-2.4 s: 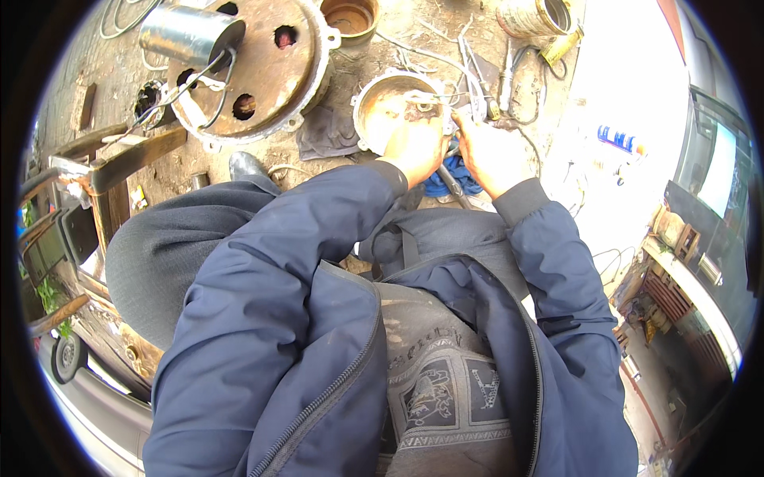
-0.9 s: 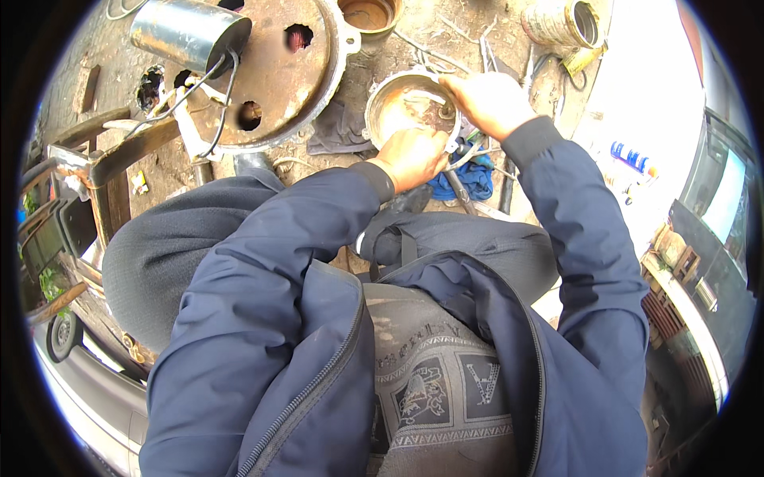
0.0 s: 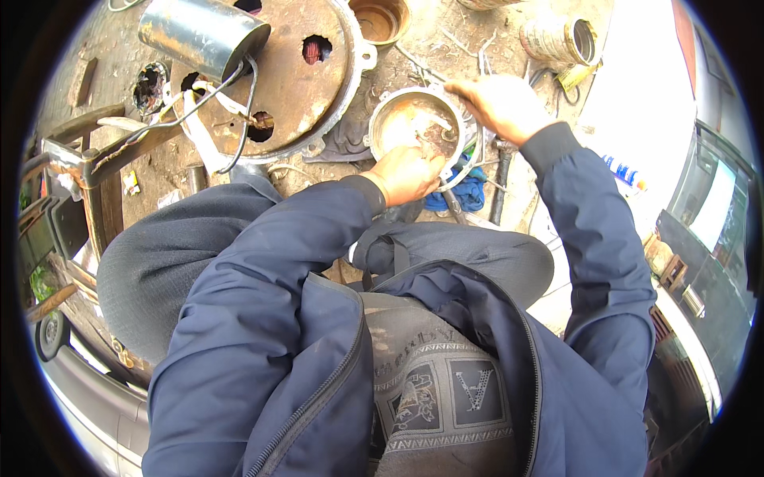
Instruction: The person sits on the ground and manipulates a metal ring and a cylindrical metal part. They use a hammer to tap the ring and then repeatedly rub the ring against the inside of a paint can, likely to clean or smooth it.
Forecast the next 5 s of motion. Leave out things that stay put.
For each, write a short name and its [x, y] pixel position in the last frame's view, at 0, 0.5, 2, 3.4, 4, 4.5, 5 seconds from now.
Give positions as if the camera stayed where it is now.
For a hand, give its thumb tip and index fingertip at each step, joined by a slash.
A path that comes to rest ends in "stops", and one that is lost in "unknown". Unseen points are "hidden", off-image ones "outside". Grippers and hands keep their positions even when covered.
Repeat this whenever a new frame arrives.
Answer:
round metal pump end cap with attached cable: [417, 129] [414, 130] [375, 165] [359, 160] stops
left hand: [430, 182]/[434, 161] [431, 183]/[434, 165] [419, 185]/[412, 171] [411, 180]/[398, 166] [408, 187]/[394, 171] [406, 188]/[392, 171] [399, 193]/[392, 173]
right hand: [463, 99]/[449, 86] [469, 114]/[457, 100] [476, 154]/[496, 130] [408, 159]/[399, 133] [406, 141]/[397, 118] [422, 163]/[413, 139] [411, 149]/[392, 132]

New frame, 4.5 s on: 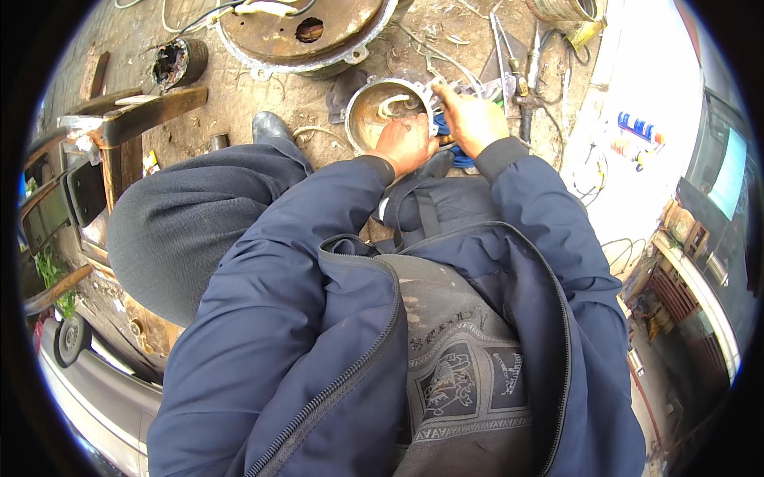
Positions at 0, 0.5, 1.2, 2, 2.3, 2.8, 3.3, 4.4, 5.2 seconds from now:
round metal pump end cap with attached cable: [388, 116] [386, 118] [384, 128] [387, 127] [391, 128] [396, 136] [396, 137] [399, 116] [403, 115]
left hand: [434, 141]/[419, 127] [427, 147]/[418, 129] [414, 163]/[414, 140] [414, 162]/[415, 146] [408, 159]/[408, 144] [414, 180]/[418, 162] [411, 178]/[417, 162] [416, 163]/[410, 148] [410, 156]/[401, 131]
right hand: [449, 113]/[438, 91] [437, 98]/[417, 85] [390, 92]/[376, 88] [418, 101]/[403, 86] [417, 98]/[401, 86] [401, 103]/[383, 102] [401, 97]/[382, 95] [470, 100]/[474, 96] [453, 110]/[454, 110]

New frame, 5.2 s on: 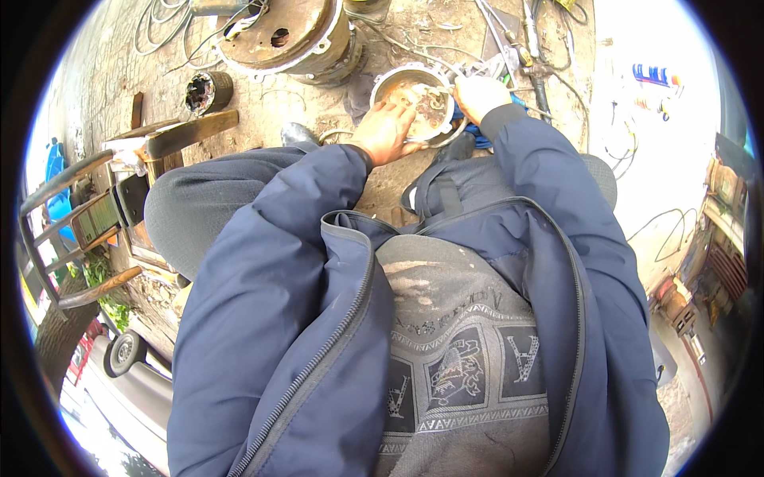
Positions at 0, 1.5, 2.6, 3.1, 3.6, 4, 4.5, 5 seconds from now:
left hand: [425, 140]/[413, 119] [405, 128]/[399, 111] [411, 137]/[402, 119] [413, 139]/[401, 125] [422, 138]/[405, 127] [427, 136]/[410, 126] [427, 131]/[416, 109] [426, 134]/[410, 119]
right hand: [458, 91]/[461, 91] [461, 101]/[469, 106] [448, 95]/[461, 95] [462, 100]/[467, 106] [442, 125]/[450, 134] [448, 123]/[457, 133] [445, 97]/[457, 104] [465, 109]/[471, 115]

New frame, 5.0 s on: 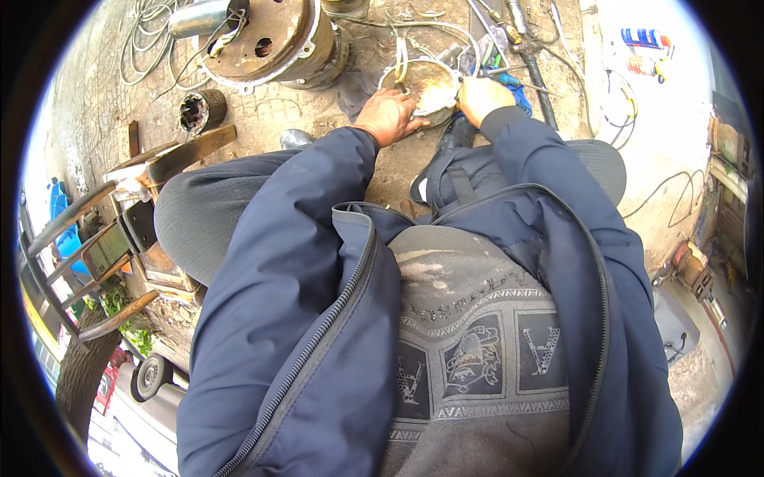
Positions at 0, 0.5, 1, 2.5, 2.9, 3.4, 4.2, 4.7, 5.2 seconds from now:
left hand: [425, 123]/[407, 110] [437, 127]/[417, 117] [432, 121]/[414, 112] [464, 112]/[452, 111] [464, 111]/[452, 109] [461, 113]/[446, 114] [457, 113]/[441, 115] [454, 111]/[443, 108] [446, 115]/[429, 117]
right hand: [461, 94]/[467, 99] [454, 113]/[461, 116] [458, 100]/[464, 106] [473, 103]/[475, 97] [473, 102]/[471, 98] [464, 84]/[464, 83] [462, 82]/[458, 77] [459, 81]/[458, 79] [447, 69]/[439, 67]

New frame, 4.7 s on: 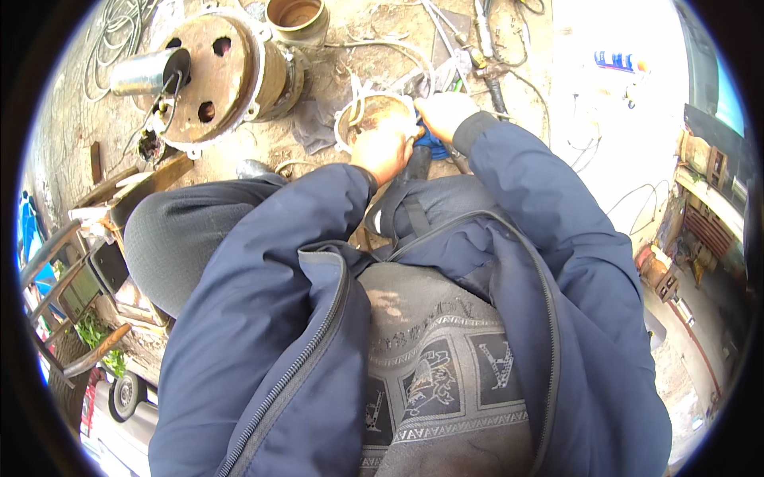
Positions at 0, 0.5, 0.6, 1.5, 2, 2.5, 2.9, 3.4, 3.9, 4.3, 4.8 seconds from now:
round metal pump end cap with attached cable: [376, 124] [371, 126] [370, 127] [368, 130] [367, 130] [367, 135] [367, 136] [367, 139] [368, 133] [369, 130] [377, 128]
left hand: [410, 143]/[399, 139] [401, 147]/[385, 148] [398, 149]/[382, 149] [395, 165]/[384, 160] [393, 165]/[382, 160] [394, 171]/[384, 163] [394, 172]/[385, 164] [394, 175]/[386, 166] [397, 169]/[387, 162] [396, 162]/[383, 156] [401, 167]/[390, 162]
right hand: [417, 110]/[416, 107] [406, 97]/[398, 94] [399, 96]/[392, 94] [400, 90]/[392, 84] [408, 107]/[398, 99] [393, 100]/[384, 94] [398, 100]/[390, 102] [405, 99]/[398, 102] [419, 96]/[412, 87] [413, 131]/[411, 119] [421, 124]/[424, 119]

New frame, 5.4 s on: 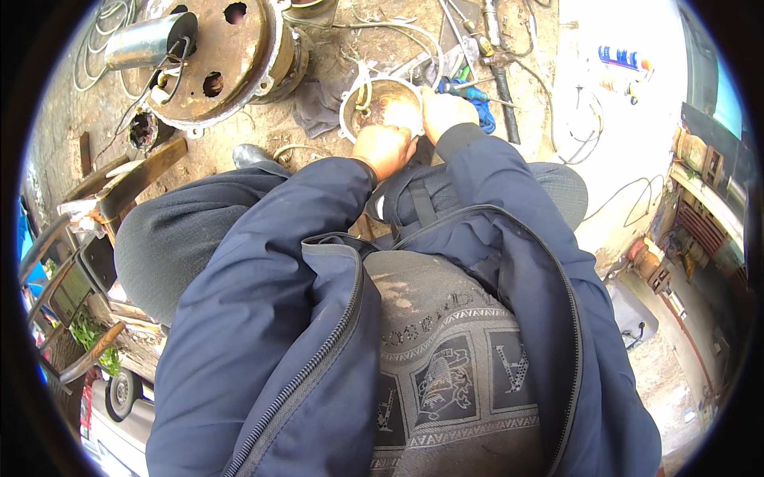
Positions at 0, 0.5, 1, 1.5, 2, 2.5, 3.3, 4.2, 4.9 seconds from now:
round metal pump end cap with attached cable: [382, 110] [387, 110] [379, 110] [387, 107] [394, 104] [399, 107] [403, 101] [398, 99] [398, 97]
left hand: [415, 145]/[400, 141] [422, 141]/[406, 141] [409, 145]/[394, 141] [416, 138]/[403, 133] [414, 151]/[403, 133] [435, 141]/[425, 122] [436, 131]/[433, 113] [428, 137]/[424, 116] [430, 133]/[423, 114]
right hand: [427, 104]/[428, 98] [438, 123]/[436, 110] [430, 104]/[419, 91] [412, 113]/[432, 107] [429, 78]/[441, 63] [456, 124]/[455, 115] [458, 118]/[454, 102] [451, 95]/[446, 88] [432, 76]/[432, 70]

